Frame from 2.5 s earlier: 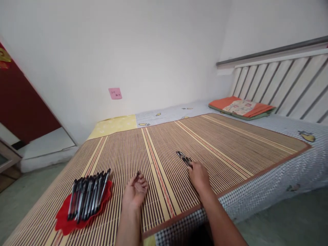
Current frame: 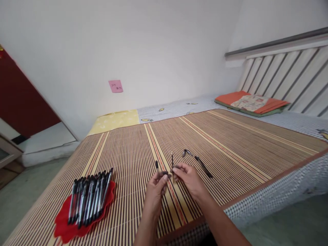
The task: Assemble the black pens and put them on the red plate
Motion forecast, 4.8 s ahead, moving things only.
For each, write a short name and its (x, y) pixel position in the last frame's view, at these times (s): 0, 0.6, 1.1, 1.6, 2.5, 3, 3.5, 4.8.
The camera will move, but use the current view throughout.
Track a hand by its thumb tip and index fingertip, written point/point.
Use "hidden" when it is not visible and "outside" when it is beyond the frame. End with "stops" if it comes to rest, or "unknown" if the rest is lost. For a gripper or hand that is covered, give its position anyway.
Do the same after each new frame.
black pen barrel: (158, 174) (155, 174) (153, 173) (160, 174) (161, 176) (161, 176) (164, 181) (162, 184)
thin pen refill: (173, 166) (164, 165) (162, 167) (173, 153) (174, 155) (174, 155) (167, 161) hidden
right hand: (174, 167)/(174, 169) (170, 152)/(167, 152) (163, 153)/(163, 156) (186, 140)/(183, 142) (184, 141)/(181, 142) (183, 143)/(178, 142) (169, 154)/(164, 155) (163, 163)/(160, 163)

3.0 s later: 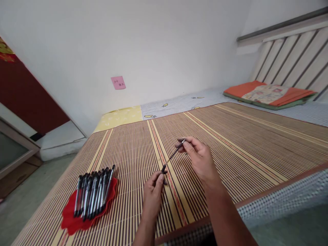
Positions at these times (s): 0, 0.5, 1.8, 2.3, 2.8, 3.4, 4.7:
black pen barrel: (161, 174) (164, 180) (162, 183) (163, 183) (163, 183) (163, 182) (159, 179)
thin pen refill: (174, 154) (167, 160) hidden hidden hidden hidden hidden
clear and black pen cap: (187, 151) (187, 151) (187, 151) (187, 151) (187, 151) (187, 151) (172, 157)
right hand: (184, 142)/(179, 140) (168, 153)/(164, 154) (162, 161)/(160, 161) (163, 161)/(163, 161) (163, 161)/(163, 162) (162, 163)/(164, 165) (172, 160)/(170, 158)

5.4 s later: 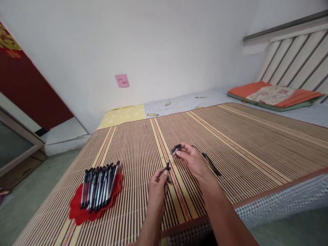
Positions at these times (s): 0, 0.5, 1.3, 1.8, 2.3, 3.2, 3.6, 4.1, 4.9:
black pen barrel: (166, 174) (164, 176) (108, 172) (87, 188) hidden hidden hidden hidden hidden
black pen barrel: (212, 164) (212, 164) (212, 164) (212, 164) (212, 164) (207, 158) (199, 162) (183, 164) (151, 170)
clear and black pen cap: (176, 149) (167, 162) (109, 162) hidden hidden hidden hidden hidden hidden
left hand: (169, 170)/(169, 169) (165, 171)/(164, 171) (111, 176)/(111, 174) (96, 185)/(95, 183) (87, 173)/(82, 186) (142, 163)/(143, 168) (142, 163)/(143, 169) (156, 166)/(154, 171) (155, 164)/(157, 167)
right hand: (175, 152)/(175, 149) (167, 165)/(166, 163) (168, 159)/(166, 158) (168, 160)/(167, 160) (166, 163)/(165, 162) (209, 160)/(214, 162) (200, 166)/(203, 167) (185, 168)/(186, 169) (188, 169)/(189, 169)

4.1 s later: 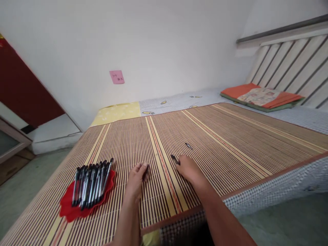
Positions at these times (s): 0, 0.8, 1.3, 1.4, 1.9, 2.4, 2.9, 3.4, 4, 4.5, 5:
black pen barrel: (176, 161) (144, 166) (151, 166) (151, 166) (156, 167) (156, 166) (160, 168) (160, 168) (160, 169) (163, 171) (164, 171)
thin pen refill: hidden (178, 161) (160, 156) (160, 156) (166, 160) (171, 159) (175, 150) (175, 150) (177, 150) (164, 159) hidden
left hand: (149, 162)/(148, 168) (149, 161)/(150, 164) (161, 165)/(160, 167) (161, 166)/(159, 168) (165, 169)/(163, 171) (160, 163)/(165, 167) (163, 165)/(166, 162) (164, 166)/(166, 162) (166, 167)/(167, 163) (163, 165)/(165, 164) (164, 165)/(166, 166)
right hand: (178, 165)/(179, 166) (181, 165)/(182, 166) (160, 160)/(162, 161) (160, 160)/(161, 160) (170, 148)/(170, 149) (175, 145)/(175, 146) (187, 138)/(187, 139) (186, 138)/(186, 139) (187, 137)/(186, 137) (164, 156)/(163, 157) (166, 155)/(162, 153)

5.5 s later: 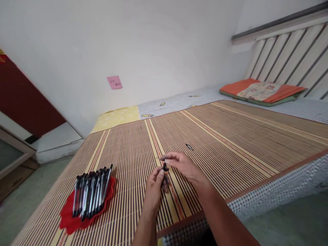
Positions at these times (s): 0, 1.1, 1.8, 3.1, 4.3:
clear and black pen cap: (189, 147) (189, 147) (184, 148) (172, 151) (164, 164)
left hand: (165, 170)/(167, 169) (165, 169)/(168, 171) (160, 168)/(160, 169) (167, 171)/(168, 170) (165, 173)/(162, 168)
right hand: (165, 161)/(162, 159) (164, 160)/(163, 160) (178, 152)/(180, 146) (172, 151)/(173, 150) (163, 164)/(164, 163)

